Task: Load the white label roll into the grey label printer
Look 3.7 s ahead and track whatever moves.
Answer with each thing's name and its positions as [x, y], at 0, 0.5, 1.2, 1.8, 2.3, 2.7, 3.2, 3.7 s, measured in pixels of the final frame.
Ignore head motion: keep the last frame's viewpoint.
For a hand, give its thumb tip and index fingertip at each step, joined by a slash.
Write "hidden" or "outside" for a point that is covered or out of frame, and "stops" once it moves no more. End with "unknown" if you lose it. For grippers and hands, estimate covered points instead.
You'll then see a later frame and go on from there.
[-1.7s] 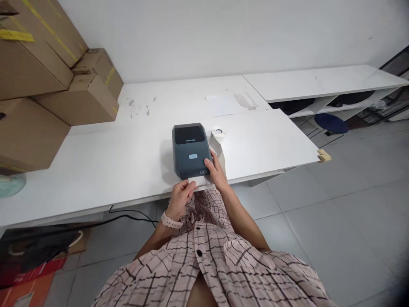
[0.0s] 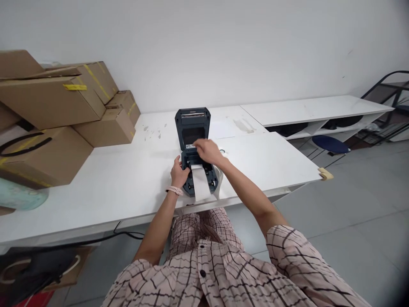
small narrow white label roll: [197, 168] [197, 169] [232, 165] stops
large wide white label roll: [221, 153] [221, 153] [221, 153] [220, 151] [195, 159] [195, 162] stops
left hand: [189, 168]/[181, 156] [185, 169]/[179, 155] [185, 169]/[179, 156] [185, 169]/[179, 155] [185, 169]/[180, 156] [185, 169]/[180, 156] [185, 168]/[182, 158] [195, 184]/[185, 174]
right hand: [199, 139]/[194, 135] [197, 171]/[189, 167] [236, 166]/[231, 157] [218, 156]/[218, 148] [198, 167]/[192, 153] [195, 173]/[192, 163] [193, 196]/[191, 180] [209, 121]/[210, 112]

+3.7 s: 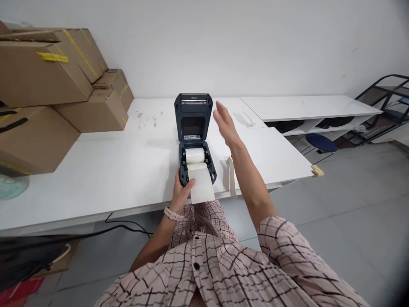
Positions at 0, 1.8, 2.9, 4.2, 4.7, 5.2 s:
grey label printer: [195, 143] [197, 161] [197, 160] [195, 144] stops
large wide white label roll: [195, 155] [195, 155] [195, 155] [195, 155] [194, 156] [214, 138]
left hand: [194, 178]/[182, 166] [188, 192]/[190, 202] [174, 179]/[178, 183] [184, 161]/[180, 154] stops
right hand: [213, 112]/[213, 101] [210, 166]/[212, 155] [199, 164]/[203, 142] [203, 114]/[215, 100] [194, 163]/[186, 150] [215, 147]/[210, 118]

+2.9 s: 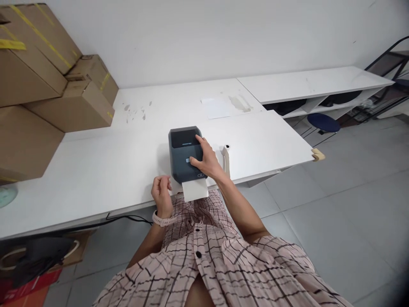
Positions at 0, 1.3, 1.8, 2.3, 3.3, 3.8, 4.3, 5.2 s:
grey label printer: [187, 154] [184, 137] stops
small narrow white label roll: [226, 149] [226, 149] [226, 149] [226, 149] [222, 152] [188, 154] stops
large wide white label roll: [186, 148] [186, 148] [185, 149] [202, 130] [213, 133] stops
left hand: [164, 177]/[169, 180] [176, 156]/[171, 148] [177, 157]/[173, 150] [176, 157]/[173, 150] [176, 156]/[173, 149] [177, 156]/[173, 150] [180, 153]/[167, 147] [183, 160]/[178, 151]
right hand: [190, 159]/[193, 134] [188, 102]/[202, 84] [186, 157]/[177, 143] [205, 139]/[197, 106] [223, 157]/[219, 149] [187, 155]/[179, 148] [186, 184]/[179, 174] [176, 213]/[166, 192]

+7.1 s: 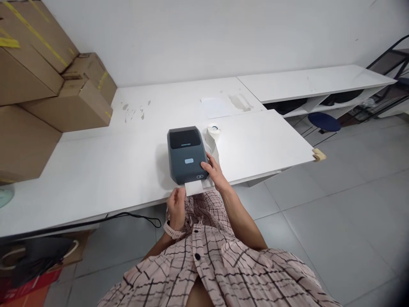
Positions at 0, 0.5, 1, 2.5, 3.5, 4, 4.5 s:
grey label printer: [187, 155] [187, 156] [187, 156] [184, 135] stops
small narrow white label roll: hidden hidden hidden [228, 156] [223, 147] stops
large wide white label roll: [213, 131] [213, 131] [213, 131] [213, 131] [214, 129] [184, 147] [184, 151]
left hand: [182, 185]/[183, 195] [193, 187]/[188, 198] [167, 183]/[170, 186] [173, 157]/[168, 144] stops
right hand: [201, 161]/[203, 150] [194, 160]/[205, 141] [198, 160]/[206, 143] [229, 162]/[220, 152] [211, 129]/[212, 124] [184, 158]/[177, 143] [183, 175]/[180, 162]

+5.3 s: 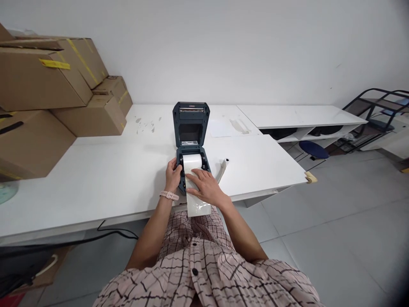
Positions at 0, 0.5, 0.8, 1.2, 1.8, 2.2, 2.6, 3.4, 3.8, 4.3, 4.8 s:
grey label printer: [192, 149] [192, 149] [192, 149] [192, 152] [194, 166] [195, 165] [194, 166] [194, 166] [196, 163] [192, 149] [192, 148]
left hand: [181, 165]/[177, 158] [181, 164]/[177, 158] [192, 179]/[177, 167] [189, 181]/[175, 169] [189, 174]/[184, 164] [189, 174]/[184, 167] [195, 201]/[190, 210] [180, 184]/[175, 175] [172, 172]/[176, 160] [183, 168]/[177, 161] [182, 168]/[180, 163]
right hand: [186, 189]/[186, 175] [185, 191]/[185, 177] [201, 162]/[197, 154] [213, 106]/[202, 105] [206, 170]/[209, 164] [206, 173]/[209, 166] [206, 173]/[208, 166] [199, 171]/[208, 153] [219, 166]/[215, 154] [196, 136]/[206, 120] [188, 171]/[182, 155]

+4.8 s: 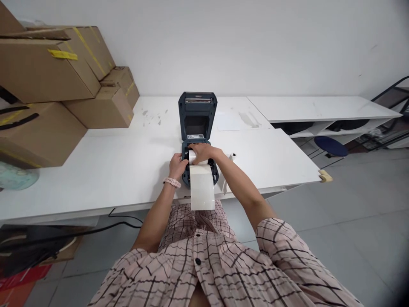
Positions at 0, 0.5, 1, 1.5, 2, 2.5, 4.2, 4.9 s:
grey label printer: [198, 142] [198, 142] [198, 143] [198, 143] [198, 142] [198, 143] [200, 161] [201, 162]
small narrow white label roll: [233, 157] [233, 157] [233, 157] [234, 152] [197, 163] [199, 163] hidden hidden
large wide white label roll: [197, 156] [232, 139] [223, 148] stops
left hand: [187, 162]/[185, 157] [187, 162]/[185, 156] [187, 162]/[184, 156] [187, 162]/[185, 156] [187, 162]/[184, 156] [192, 159]/[187, 152] [195, 171]/[188, 160] unknown
right hand: [194, 165]/[188, 149] [228, 146]/[229, 121] [231, 151]/[229, 136] [230, 156]/[222, 146] [198, 171]/[193, 167] [195, 187]/[192, 174] [213, 170]/[217, 159] [211, 170]/[210, 157]

